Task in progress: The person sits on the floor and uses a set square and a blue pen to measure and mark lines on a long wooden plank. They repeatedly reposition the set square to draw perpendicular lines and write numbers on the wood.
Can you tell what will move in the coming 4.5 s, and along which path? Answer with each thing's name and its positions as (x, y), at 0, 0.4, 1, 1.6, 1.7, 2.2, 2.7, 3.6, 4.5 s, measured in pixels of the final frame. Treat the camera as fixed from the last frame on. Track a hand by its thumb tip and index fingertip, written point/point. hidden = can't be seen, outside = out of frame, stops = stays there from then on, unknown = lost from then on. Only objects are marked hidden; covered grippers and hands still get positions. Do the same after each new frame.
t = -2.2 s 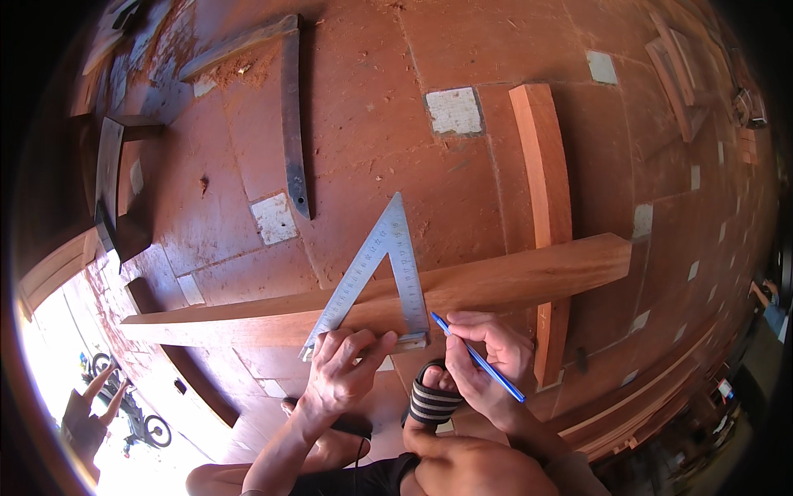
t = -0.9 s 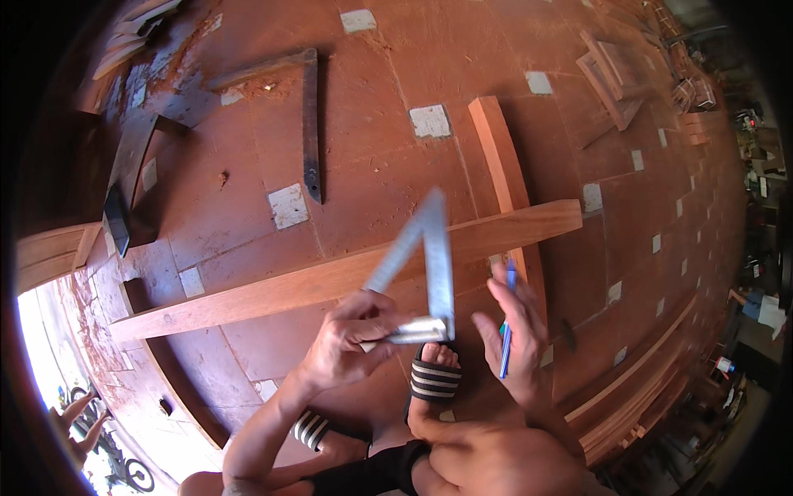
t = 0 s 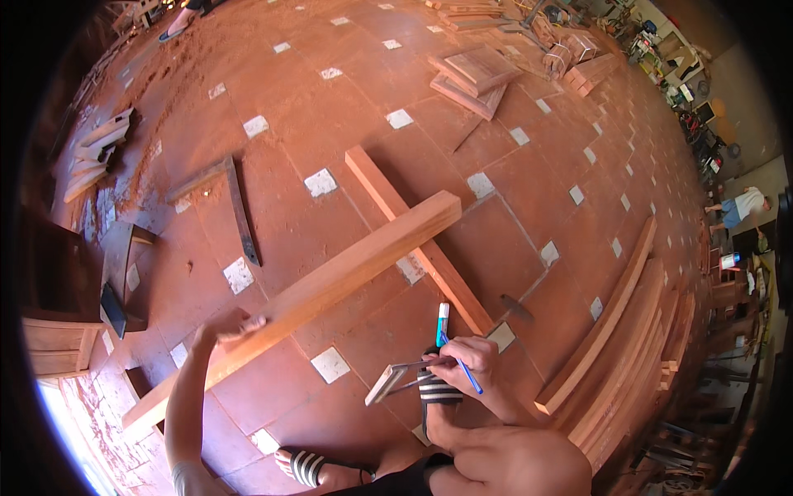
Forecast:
metal triangular set square: (404, 377) (397, 340) (368, 249) (374, 248) (376, 246) (376, 251) (380, 252) (380, 248) (392, 237)
blue pen: (468, 374) (455, 327) (403, 269) (425, 268) (427, 266) (445, 256) (432, 210) (463, 230) (470, 221)
left hand: (266, 325)/(245, 332) (259, 365)/(226, 343) (339, 267)/(331, 226) (351, 240)/(344, 232) (353, 237)/(347, 230) (353, 236)/(347, 227) (355, 235)/(350, 225) (358, 231)/(350, 222) (371, 220)/(364, 208)
right hand: (429, 361)/(446, 360) (419, 329)/(437, 326) (398, 260)/(399, 258) (415, 256)/(417, 251) (418, 254)/(420, 249) (432, 239)/(430, 236) (419, 201)/(415, 204) (451, 225)/(449, 229) (458, 215)/(455, 219)

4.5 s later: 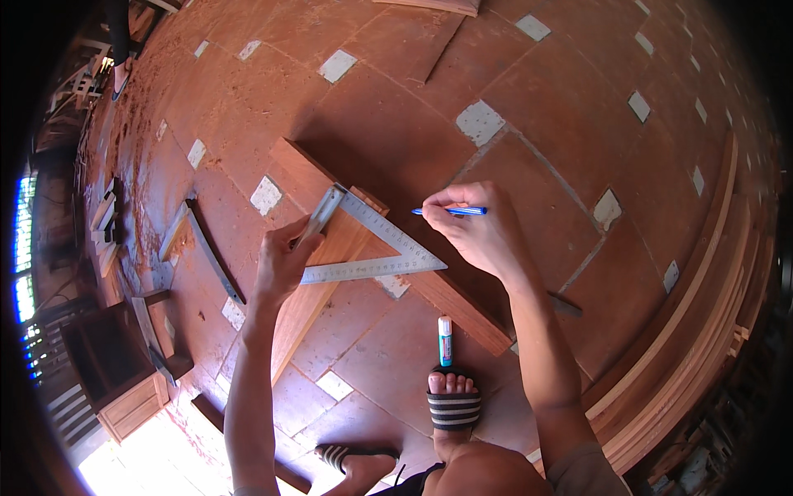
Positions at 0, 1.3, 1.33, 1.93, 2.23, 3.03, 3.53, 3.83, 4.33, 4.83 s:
metal triangular set square: (359, 242) (268, 252) (255, 259) (220, 299) (316, 260) (319, 248) (320, 245) (318, 242) (328, 250) (380, 351)
blue pen: (451, 211) (398, 172) (394, 173) (382, 170) (385, 180) (477, 175) (380, 211) (361, 216) (401, 244) (443, 334)
long wooden plank: (299, 312) (300, 316) (299, 318) (296, 329) (290, 340) (287, 341) stops
left hand: (319, 236)/(315, 215) (230, 270)/(240, 262) (215, 279)/(228, 269) (254, 347)/(238, 326) (351, 310)/(337, 288) (352, 293)/(342, 270) (356, 294)/(344, 270) (356, 294)/(345, 269) (362, 310)/(362, 291) (321, 340)/(272, 304)
right hand: (426, 208)/(429, 210) (363, 196)/(383, 169) (363, 203)/(380, 176) (386, 222)/(361, 183) (388, 217)/(366, 181) (445, 174)/(439, 149) (350, 214)/(354, 214) (337, 221)/(340, 217) (361, 259)/(360, 231) (404, 342)/(424, 337)

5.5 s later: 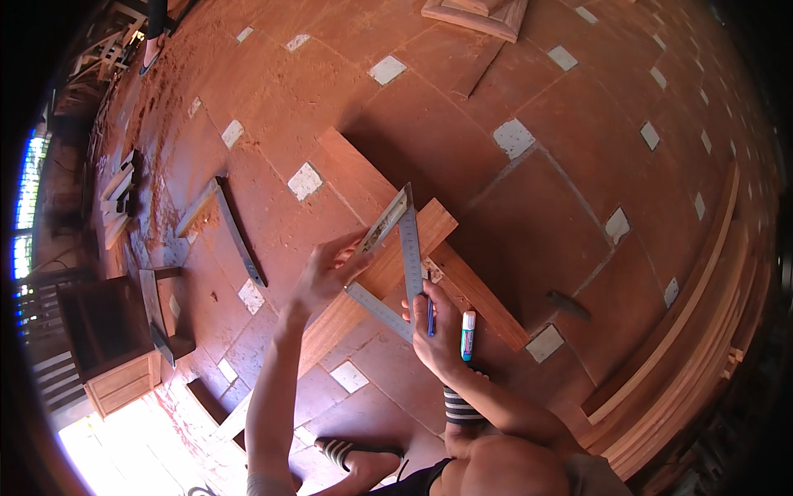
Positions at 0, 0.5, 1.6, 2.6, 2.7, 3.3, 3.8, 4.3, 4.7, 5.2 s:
metal triangular set square: (392, 267) (401, 270) (406, 272) (405, 273) (389, 275) (186, 426) outside (235, 451) (246, 447) (238, 464)
blue pen: (430, 308) (437, 310) (473, 234) (473, 286) (497, 281) (340, 302) (324, 274) (207, 345) (205, 417) (212, 434)
left hand: (365, 257)/(364, 232) (389, 242)/(386, 224) (392, 239)/(389, 218) (386, 238)/(384, 220) (367, 240)/(367, 227) (156, 409)/(159, 408) outside (214, 442)/(207, 432) (222, 427)/(208, 419) (214, 450)/(197, 444)
right hand: (413, 296)/(409, 289) (417, 300)/(416, 292) (458, 220)/(456, 214) (455, 277)/(454, 275) (478, 270)/(476, 265) (351, 336)/(319, 300) (349, 300)/(314, 280) (240, 366)/(206, 352) (225, 428)/(208, 422) (223, 440)/(214, 436)

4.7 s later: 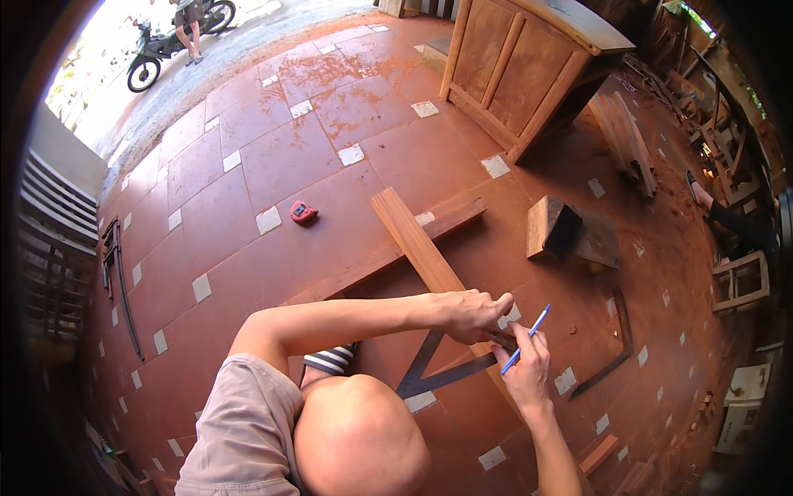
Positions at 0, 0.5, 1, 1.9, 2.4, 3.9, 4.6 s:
metal triangular set square: (450, 357) (373, 270) (413, 248) (413, 250) (413, 244) (407, 242) (398, 230)
blue pen: (525, 339) (443, 258) (463, 255) (466, 254) (464, 235) (449, 237) (442, 227)
left hand: (491, 339)/(500, 312) (413, 243)/(427, 209) (386, 237)/(383, 247) (397, 237)/(391, 250) (396, 238)/(390, 251) (393, 232)/(386, 245) (384, 218)/(382, 229)
right hand: (494, 351)/(507, 326) (425, 267)/(431, 249) (440, 254)/(449, 244) (441, 255)/(451, 245) (443, 231)/(451, 224) (428, 236)/(438, 227) (423, 227)/(431, 215)

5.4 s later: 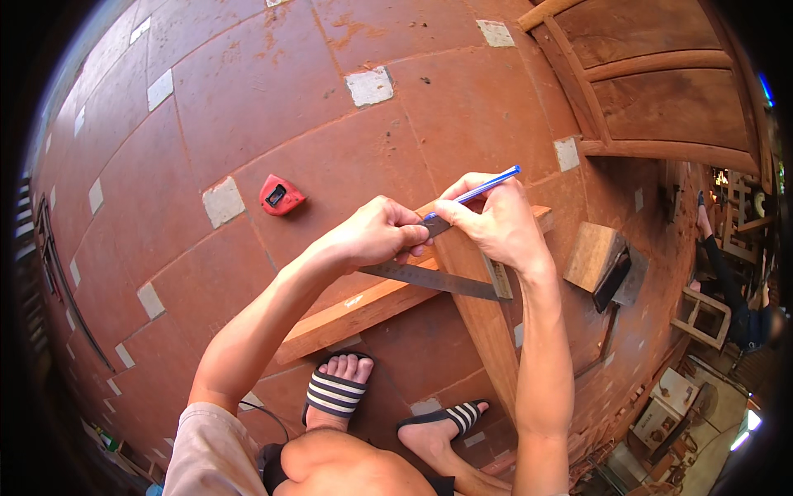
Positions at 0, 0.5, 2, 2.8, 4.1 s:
metal triangular set square: (446, 258) (450, 254) (483, 263) (477, 263) (467, 275)
blue pen: (476, 192) (514, 170) (466, 337) (484, 350) (527, 248)
left hand: (428, 235)/(424, 249) (423, 232)/(418, 250) (436, 315)/(454, 298) (446, 328)/(451, 321) (440, 334)/(453, 328)
right hand: (438, 203)/(445, 204) (490, 179)/(493, 181) (441, 320)/(464, 314) (466, 330)/(482, 317) (494, 229)/(498, 220)

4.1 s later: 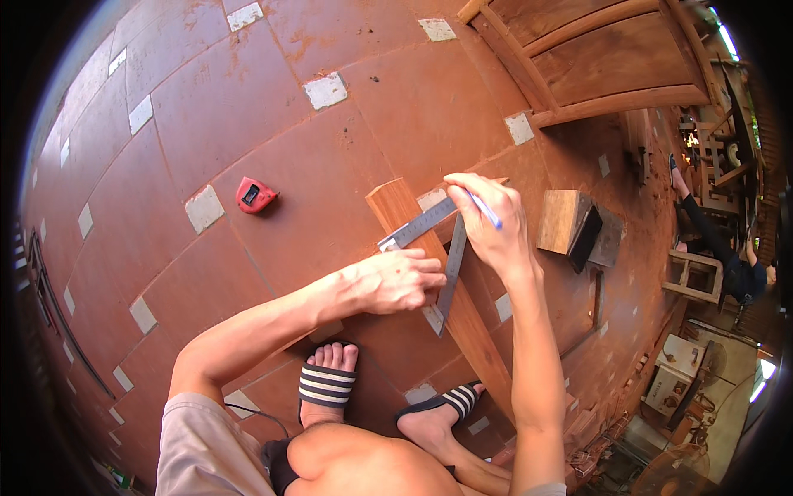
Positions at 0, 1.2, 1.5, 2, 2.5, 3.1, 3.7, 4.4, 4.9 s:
metal triangular set square: (434, 248) (450, 239) (435, 234) (420, 242) (423, 245) (422, 248) (421, 249) (420, 249) (421, 258)
blue pen: (482, 207) (497, 290) (452, 305) (467, 256) (473, 259) (473, 260) (472, 260) (480, 250) (411, 186)
left hand: (416, 308)/(428, 300) (381, 176)/(356, 217) (430, 277)/(410, 290) (410, 273)/(393, 287) (411, 242)/(409, 259) stops
right hand: (447, 194)/(451, 186) (489, 262)/(484, 259) (451, 280)/(464, 271) (447, 242)/(461, 227) (449, 244)/(462, 229) (449, 246)/(462, 228) (447, 247)/(461, 230) (460, 229)/(465, 214) (402, 213)/(412, 208)

